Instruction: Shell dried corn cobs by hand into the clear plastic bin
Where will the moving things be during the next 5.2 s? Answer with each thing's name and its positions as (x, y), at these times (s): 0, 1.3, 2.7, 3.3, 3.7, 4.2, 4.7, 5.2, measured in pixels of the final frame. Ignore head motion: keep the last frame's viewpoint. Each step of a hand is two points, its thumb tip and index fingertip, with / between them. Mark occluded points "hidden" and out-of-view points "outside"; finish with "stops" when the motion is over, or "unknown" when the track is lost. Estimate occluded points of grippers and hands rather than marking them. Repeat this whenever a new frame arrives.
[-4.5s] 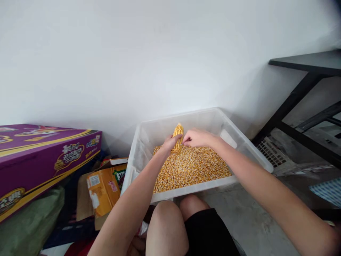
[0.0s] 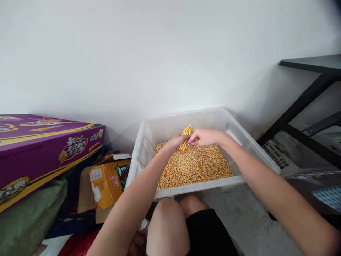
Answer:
yellow dried corn cob: (185, 139) (184, 135) (177, 141) (177, 141) (177, 141) (180, 139) stops
left hand: (193, 137)/(193, 141) (188, 139)/(185, 139) (185, 142)/(183, 145) (185, 142)/(182, 143) (184, 140)/(182, 141) (187, 139)/(185, 140) (187, 137)/(186, 139) (188, 136)/(187, 139)
right hand: (194, 146)/(186, 146) (188, 149)/(187, 147) (185, 150)/(180, 148) (186, 150)/(182, 147) (196, 146)/(195, 145) (190, 145)/(185, 141) stops

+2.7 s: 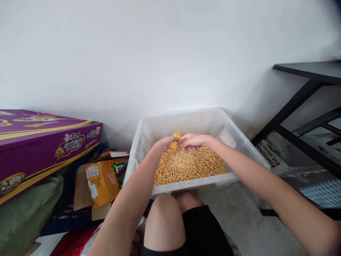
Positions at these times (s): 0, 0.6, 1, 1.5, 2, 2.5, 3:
yellow dried corn cob: (175, 140) (174, 140) (175, 140) (178, 138) (178, 137) (179, 136) (180, 134)
left hand: (182, 141)/(180, 143) (182, 141)/(179, 142) (181, 139)/(179, 140) (184, 137)/(182, 139) (184, 136)/(183, 138) (185, 135)/(184, 137) (185, 135)/(184, 134)
right hand: (182, 148)/(177, 146) (183, 148)/(179, 146) (192, 145)/(192, 144) (187, 144)/(183, 140) (186, 143)/(181, 142) stops

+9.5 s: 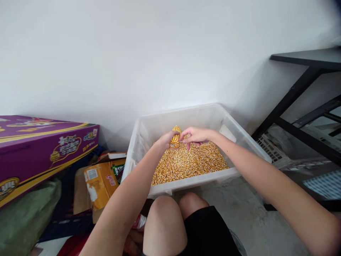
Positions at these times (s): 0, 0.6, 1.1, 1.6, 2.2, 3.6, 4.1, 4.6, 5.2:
right hand: (183, 143)/(180, 142) (184, 145)/(181, 143) (183, 144)/(180, 142) (183, 144)/(180, 142) (182, 150)/(179, 147) (177, 146)/(182, 145) (177, 148)/(184, 149) (174, 143)/(181, 145) (175, 150)/(180, 146)

